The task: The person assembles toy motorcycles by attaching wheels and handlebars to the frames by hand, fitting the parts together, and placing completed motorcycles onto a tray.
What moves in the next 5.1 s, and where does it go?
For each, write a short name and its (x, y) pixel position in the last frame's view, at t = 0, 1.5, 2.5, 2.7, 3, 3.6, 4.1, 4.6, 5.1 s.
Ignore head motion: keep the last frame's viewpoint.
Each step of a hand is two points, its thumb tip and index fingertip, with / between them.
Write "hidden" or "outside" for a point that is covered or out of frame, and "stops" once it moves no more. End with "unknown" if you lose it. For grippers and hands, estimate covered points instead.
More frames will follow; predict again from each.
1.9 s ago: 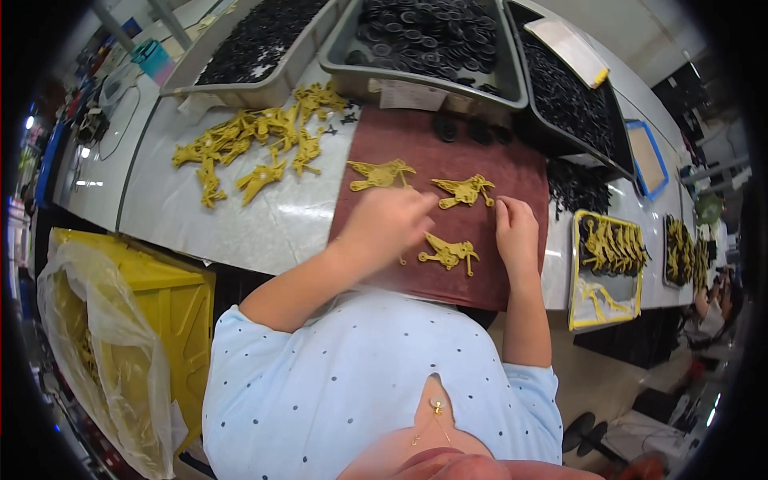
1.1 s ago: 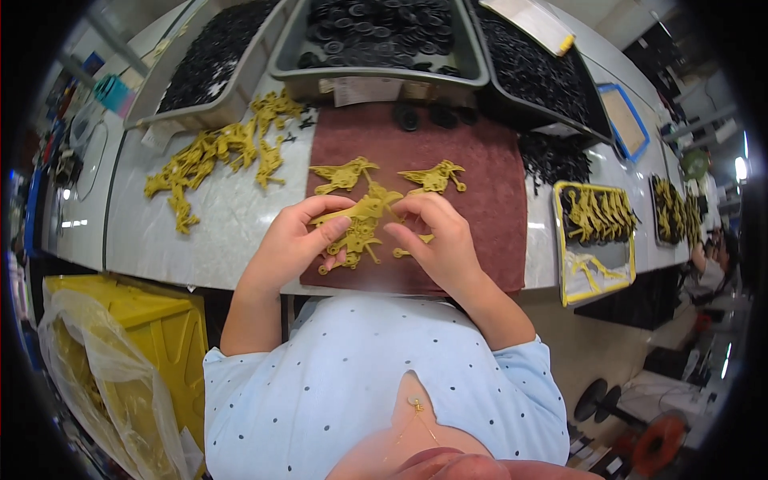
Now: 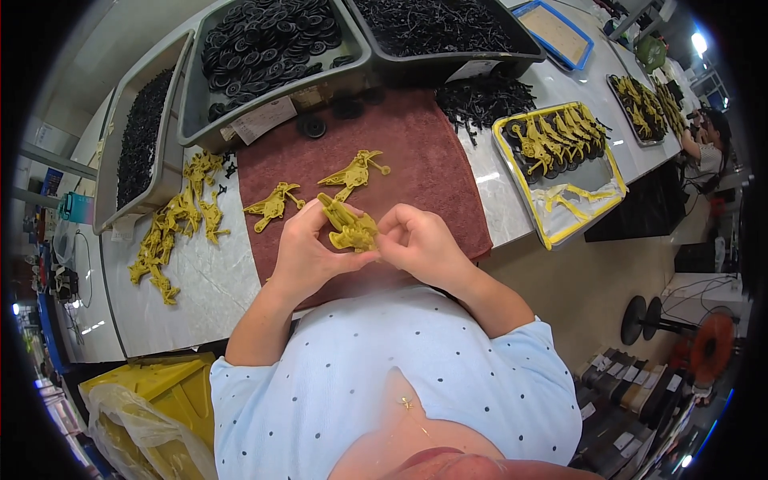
yellow motorcycle frame half: (340, 216) (434, 150) (440, 158) stops
yellow motorcycle frame half: (355, 235) (440, 223) (443, 228) stops
black toy handlebar: hidden hidden hidden hidden (473, 123) (438, 142) (436, 142) stops
left hand: (373, 258)/(358, 217) (434, 164)/(443, 134) (430, 169)/(431, 143) (423, 172)/(426, 148) (422, 178)/(431, 162) stops
right hand: (378, 241)/(381, 236) (467, 223)/(469, 215) (476, 133)/(479, 130) (470, 140)/(478, 135) (469, 134)/(469, 120) (446, 142)/(447, 137) stops

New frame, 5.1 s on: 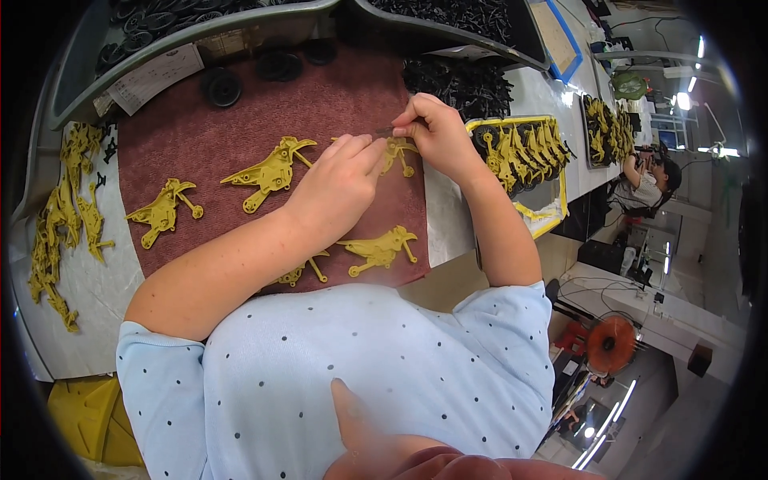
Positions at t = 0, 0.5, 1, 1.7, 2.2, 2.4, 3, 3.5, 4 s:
black toy handlebar: hidden hidden hidden hidden hidden (388, 53) (262, 140) (256, 150) (258, 149)
right hand: (404, 124)/(402, 123) (402, 127)/(404, 124) (393, 134)/(403, 128) (410, 75)/(414, 65) (404, 63)/(410, 59) (398, 59)/(405, 49) (310, 130)/(300, 122) (309, 133)/(300, 129) (296, 140)/(307, 128)

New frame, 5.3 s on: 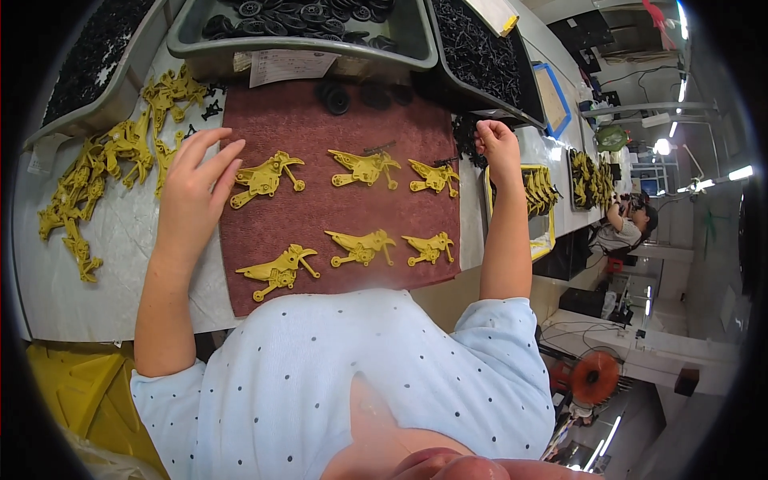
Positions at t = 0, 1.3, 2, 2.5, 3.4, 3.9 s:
black toy handlebar: (476, 130) (270, 145) (270, 157) (270, 154) (276, 148) (276, 148)
left hand: (231, 166)/(236, 143) (263, 194)/(269, 171) (263, 190)/(267, 171) (262, 192)/(269, 172) (265, 193)/(268, 172) (322, 104)/(333, 88)
right hand: (478, 121)/(476, 125) (293, 145)/(285, 135) (292, 151)/(282, 146) (286, 150)/(291, 144) (329, 107)/(318, 106) (335, 117)/(346, 87)

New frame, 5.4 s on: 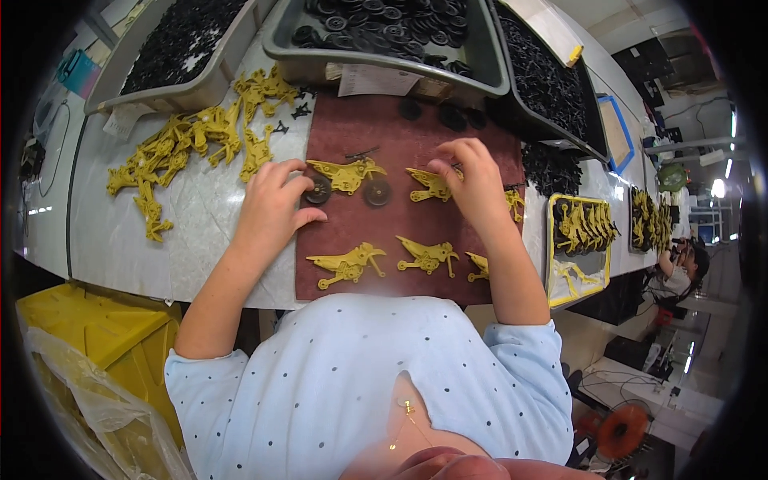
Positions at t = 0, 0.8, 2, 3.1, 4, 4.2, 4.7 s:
left hand: (316, 211)/(306, 185) (407, 121)/(416, 95) (407, 212)/(414, 189) (477, 214)/(493, 188) (474, 216)/(492, 193) (471, 215)/(486, 195) (472, 212)/(484, 195)
right hand: (435, 166)/(443, 150) (474, 208)/(478, 198) (491, 159)/(493, 154) (515, 232)/(518, 222) (510, 232)/(513, 224) stops

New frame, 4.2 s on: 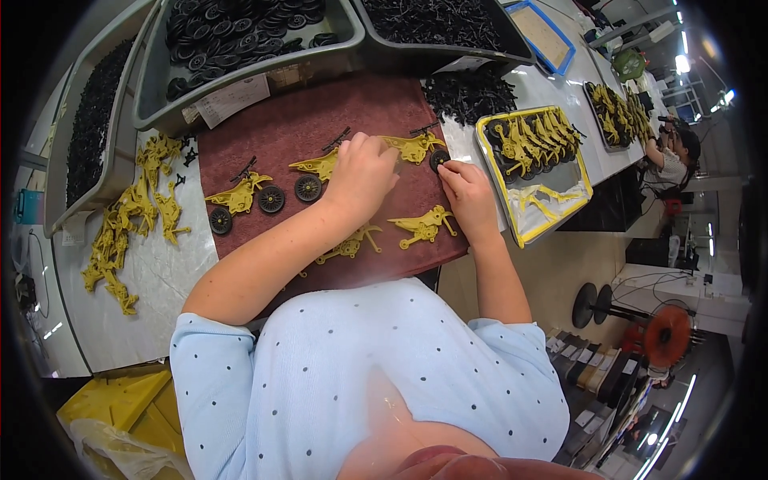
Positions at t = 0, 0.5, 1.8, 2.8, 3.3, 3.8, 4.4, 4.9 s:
small black plastic stand piece: hidden hidden hidden (179, 148) (184, 149) (190, 149) (378, 174) hidden
left hand: (389, 179)/(395, 152) (389, 175)/(394, 152) (227, 126)/(203, 127) (175, 152)/(175, 151) (205, 153)/(199, 148) (191, 153)/(190, 150) (369, 171)/(368, 169) (397, 155)/(402, 143)
right hand: (444, 179)/(442, 168) (443, 179)/(441, 169) (446, 177)/(446, 166) (446, 178)/(447, 167) (445, 178)/(446, 166) (444, 178)/(445, 166) (383, 182)/(381, 169) (437, 171)/(438, 162)

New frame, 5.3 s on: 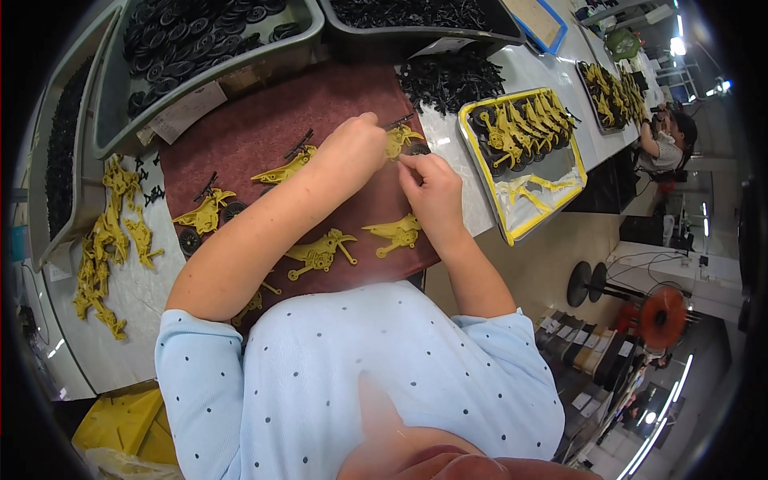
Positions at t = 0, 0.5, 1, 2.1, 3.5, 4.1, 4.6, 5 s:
left hand: (378, 157)/(371, 145) (384, 156)/(372, 147) (387, 159)/(379, 149) (299, 177)/(305, 152) (288, 192)/(292, 186) (289, 190)/(289, 175) (311, 186)/(300, 173) (304, 184)/(298, 174)
right hand: (404, 166)/(404, 156) (400, 163)/(405, 162) (396, 164)/(405, 163) (349, 170)/(347, 154) (324, 190)/(325, 183) (325, 192)/(325, 183) (330, 191)/(329, 179) (319, 190)/(323, 183)

